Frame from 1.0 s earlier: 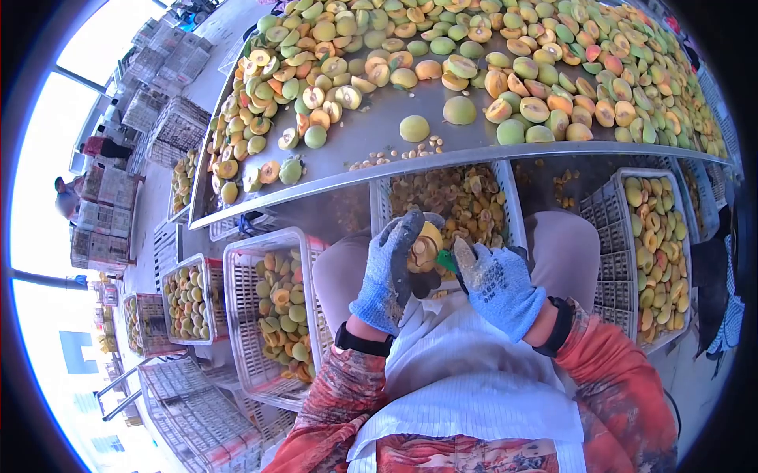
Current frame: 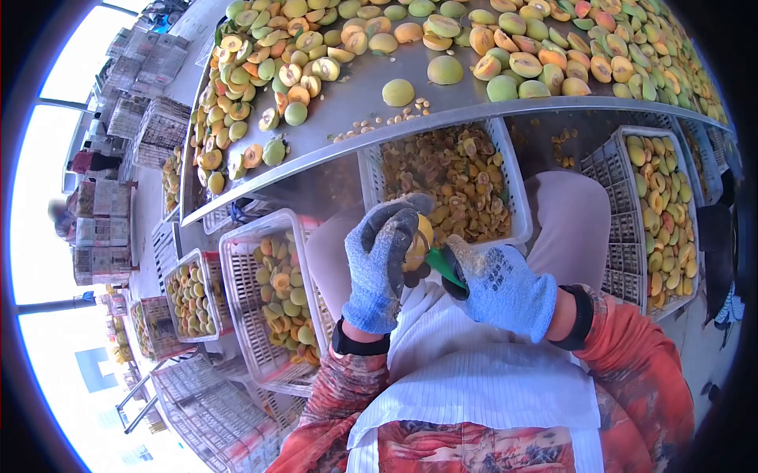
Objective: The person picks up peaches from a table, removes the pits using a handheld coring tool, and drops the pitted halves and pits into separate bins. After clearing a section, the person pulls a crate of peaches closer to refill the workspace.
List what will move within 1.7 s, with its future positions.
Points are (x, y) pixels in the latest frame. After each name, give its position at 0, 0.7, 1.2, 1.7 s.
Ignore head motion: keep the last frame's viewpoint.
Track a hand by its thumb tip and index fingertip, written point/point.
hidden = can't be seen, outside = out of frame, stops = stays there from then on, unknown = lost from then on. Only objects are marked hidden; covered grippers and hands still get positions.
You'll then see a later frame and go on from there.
yellow peach half: (417, 244) (425, 236) (421, 223) (414, 215)
green-handled coring tool: (442, 265) (453, 254) (445, 244) (439, 236)
left hand: (403, 213)/(417, 203) (417, 199)/(430, 204) (419, 179)/(434, 181) (410, 179)/(421, 182)
right hand: (454, 281)/(448, 237) (455, 286)/(453, 261) (454, 263)/(461, 232) (442, 267)/(442, 242)

